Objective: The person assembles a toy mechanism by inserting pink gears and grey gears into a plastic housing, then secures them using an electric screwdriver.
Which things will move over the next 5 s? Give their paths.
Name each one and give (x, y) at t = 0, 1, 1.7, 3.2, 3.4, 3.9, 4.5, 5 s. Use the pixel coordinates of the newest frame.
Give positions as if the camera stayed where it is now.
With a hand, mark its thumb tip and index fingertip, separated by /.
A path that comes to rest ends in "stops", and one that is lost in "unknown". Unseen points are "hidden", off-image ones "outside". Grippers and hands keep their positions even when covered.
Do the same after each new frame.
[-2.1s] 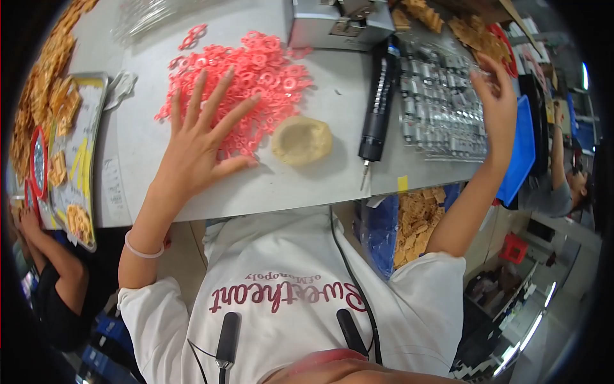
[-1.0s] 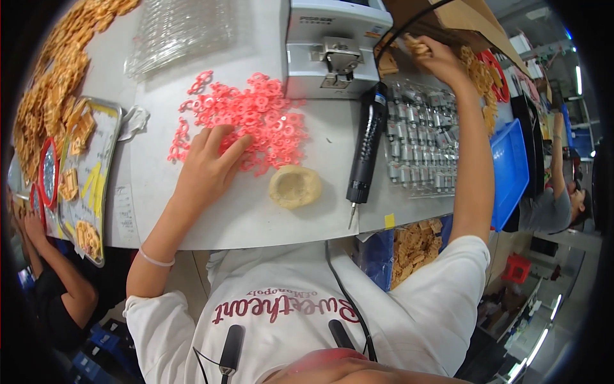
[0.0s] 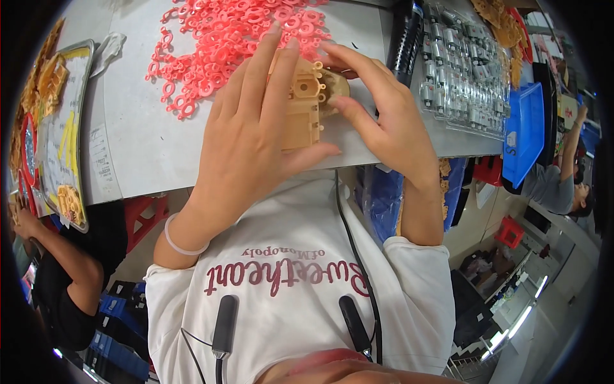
tan plastic housing: (299, 104) (302, 125) (311, 125) (315, 139) (321, 133) (331, 130) (326, 129) (324, 127)
left hand: (327, 148)/(305, 43) (316, 164)/(314, 76) (327, 167)/(314, 65) (325, 168)/(311, 60) (325, 170)/(313, 59) (332, 164)/(310, 67) (338, 161)/(316, 56) (338, 161)/(315, 51)
right hand: (333, 107)/(323, 56) (477, 81)/(477, 66) (337, 115)/(338, 95) (327, 111)/(330, 87) (342, 80)/(347, 47) (326, 25)/(328, 18) (338, 21)/(333, 14) outside

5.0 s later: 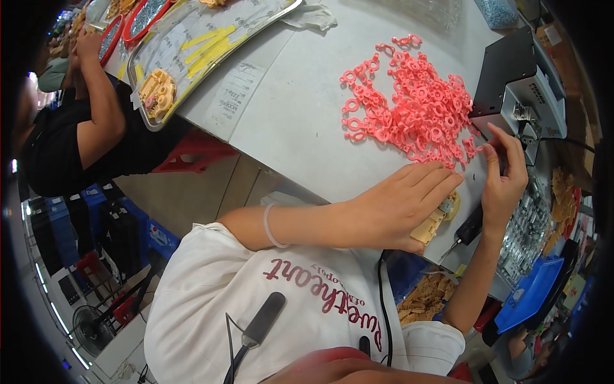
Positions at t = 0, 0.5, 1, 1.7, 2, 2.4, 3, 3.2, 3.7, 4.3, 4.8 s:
tan plastic housing: (432, 223) (429, 227) (427, 221) (424, 225) (423, 229) (427, 231) (427, 219) (433, 218) (434, 202) (436, 204) (440, 204)
pink plastic ring bracket: hidden (471, 153) (445, 203) (438, 206) (436, 207) (440, 209) (444, 211) (446, 215) hidden hidden (448, 215)
black electric screwdriver: (471, 226) (471, 226) (471, 226) (471, 226) (471, 226) (487, 207) (569, 224) (587, 176) (582, 177) (590, 180) (594, 176)
left hand: (417, 248)/(463, 175) (415, 248)/(460, 181) (412, 243)/(462, 177) (408, 242)/(459, 179) (410, 246)/(461, 180) (423, 217)/(452, 197) (427, 211)/(440, 203) (427, 218)/(443, 210) (424, 220)/(442, 210) (425, 222)/(443, 211) (429, 219)/(446, 208)
right hand: (490, 145)/(491, 130) (477, 160)/(476, 148) (450, 210)/(452, 200) (436, 215)/(452, 202) (433, 219)/(452, 212) (487, 199)/(515, 200) unknown

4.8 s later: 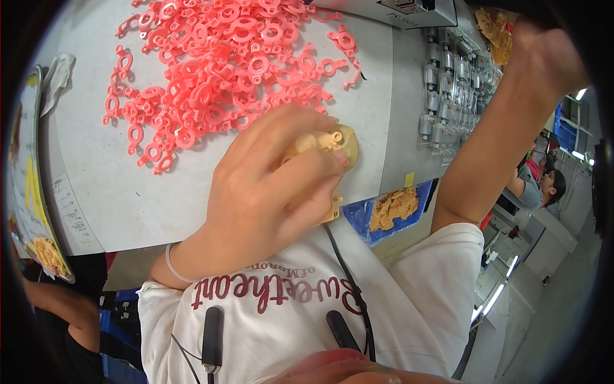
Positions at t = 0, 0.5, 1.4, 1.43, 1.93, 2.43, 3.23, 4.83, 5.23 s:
tan plastic housing: (321, 154) (323, 194) (316, 187) (315, 186) (316, 134) (328, 213) (321, 150) (318, 178) (320, 178)
pink plastic ring bracket: (343, 162) (337, 163) (335, 164) (334, 164) hidden hidden hidden (329, 157) (334, 159)
black electric screwdriver: (528, 10) (526, 90) (472, 188) (470, 190) (448, 216) (449, 199) (530, 18) hidden (403, 219)
left hand: (320, 180)/(332, 160) (312, 167)/(319, 154) (317, 165)/(321, 155) (317, 165)/(321, 156) (321, 166)/(329, 155) (321, 167)/(324, 157) (317, 183)/(328, 163) (318, 163)/(325, 151) (323, 166)/(327, 153)
right hand: (571, 68)/(568, 66) (584, 140)/(577, 133) (547, 277)/(537, 247) (544, 281)/(535, 250) (520, 325)/(515, 286) (537, 324)/(528, 270) unknown

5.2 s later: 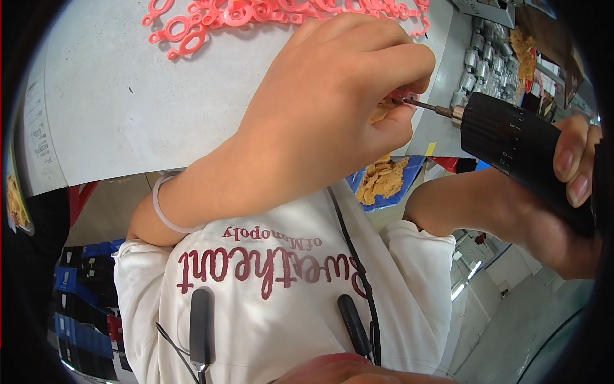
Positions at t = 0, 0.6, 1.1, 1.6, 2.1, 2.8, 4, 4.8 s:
tan plastic housing: (382, 113) (378, 84) (372, 52) (376, 57) (381, 153) hidden hidden hidden
black electric screwdriver: (523, 154) (525, 159) (523, 179) (519, 177) (532, 178) (525, 233) (491, 81) (491, 81)
left hand: (385, 103)/(402, 87) (394, 101)/(403, 91) (386, 104)/(404, 97) (382, 109)/(401, 100) (397, 99)/(401, 85) unknown

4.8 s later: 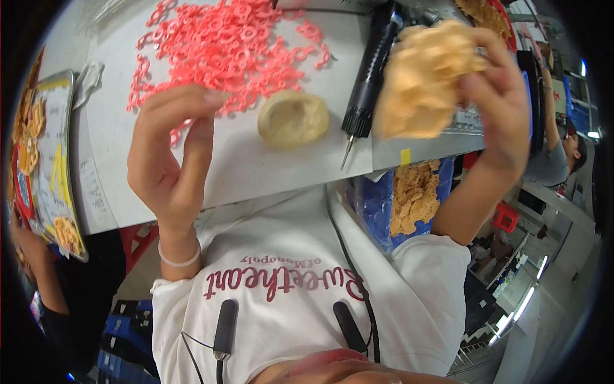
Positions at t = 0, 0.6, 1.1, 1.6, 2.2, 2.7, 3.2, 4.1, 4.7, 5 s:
tan plastic housing: (427, 79) (288, 143) (285, 145) (284, 147) (288, 149) (294, 149) (298, 152) stops
small grey motor: hidden hidden hidden (467, 85) (483, 110) (306, 123) (304, 127) (297, 123) (305, 128) (307, 126)
left hand: (204, 123)/(209, 100) (297, 186)/(293, 112) (294, 185)/(298, 100) (300, 186)/(296, 105) (307, 188)/(294, 105) (309, 182)/(290, 83) (308, 184)/(291, 82) (312, 177)/(279, 70) (311, 183)/(280, 78) (310, 185)/(282, 78)
right hand: (463, 65)/(446, 43) (310, 121)/(305, 90) (332, 124)/(307, 96) (463, 85)/(466, 73) (499, 100)/(490, 89) (312, 133)/(308, 111) (322, 126)/(308, 110) (313, 134)/(299, 124) (315, 139)/(303, 116) (306, 146)/(304, 119)

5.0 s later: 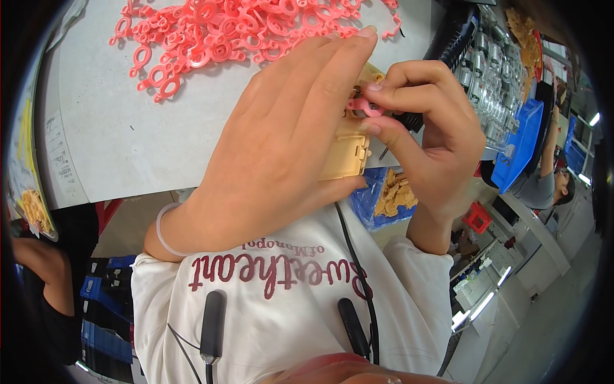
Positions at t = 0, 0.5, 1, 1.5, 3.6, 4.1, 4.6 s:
black electric screwdriver: (451, 40) (451, 40) (451, 40) (451, 40) hidden hidden (518, 159)
tan plastic housing: (349, 139) (350, 143) (350, 146) (353, 131) (364, 125) (355, 138) (347, 135)
left hand: (342, 171)/(368, 37) (341, 175)/(371, 43) (343, 178)/(370, 43) (355, 181)/(390, 45) (350, 121)/(378, 103) (355, 115)/(364, 97) (359, 118)/(372, 97)
right hand: (359, 128)/(371, 96) (360, 138)/(373, 107) (352, 135)/(377, 109) (432, 76)/(481, 45) unknown

